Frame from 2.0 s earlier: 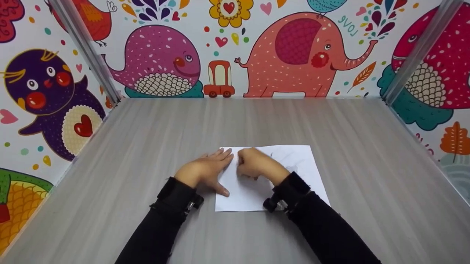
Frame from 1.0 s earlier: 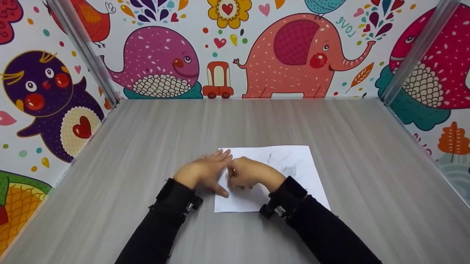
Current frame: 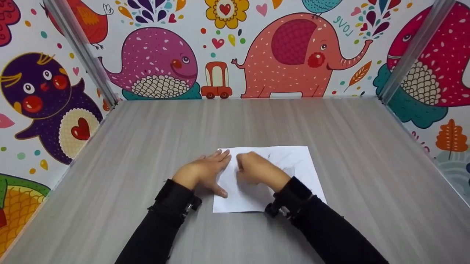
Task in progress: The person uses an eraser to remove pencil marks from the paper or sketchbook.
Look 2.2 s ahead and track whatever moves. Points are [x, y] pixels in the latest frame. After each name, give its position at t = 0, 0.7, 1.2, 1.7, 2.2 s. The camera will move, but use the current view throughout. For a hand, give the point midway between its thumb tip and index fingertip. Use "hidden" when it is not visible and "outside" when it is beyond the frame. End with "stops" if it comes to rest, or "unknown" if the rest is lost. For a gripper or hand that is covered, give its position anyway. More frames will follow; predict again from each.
right hand: [242, 176] [241, 183] [250, 165] [242, 184] [238, 182]

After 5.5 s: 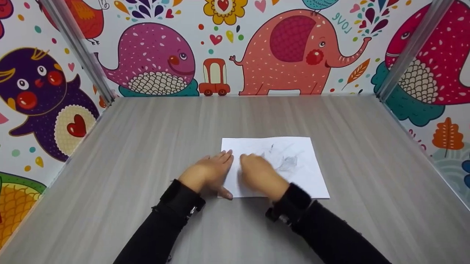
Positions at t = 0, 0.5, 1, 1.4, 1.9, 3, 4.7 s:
small eraser: hidden hidden hidden hidden hidden [257, 156] outside
left hand: [233, 179] [233, 180] [232, 180] [234, 187] [232, 190] [232, 191] [235, 177]

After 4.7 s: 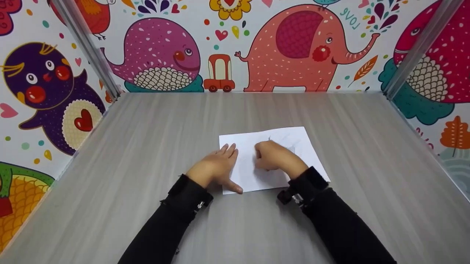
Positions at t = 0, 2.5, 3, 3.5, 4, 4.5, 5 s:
small eraser: [0, 0] [259, 153] [257, 156] [255, 159] [248, 160] [242, 165] [240, 168]

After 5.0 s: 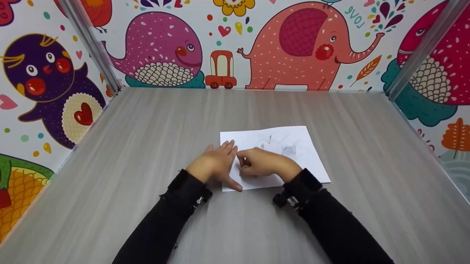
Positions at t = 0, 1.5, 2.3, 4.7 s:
small eraser: [240, 165] [250, 164] [257, 166] [256, 159]
right hand: [246, 174] [253, 175] [261, 177] [261, 170]

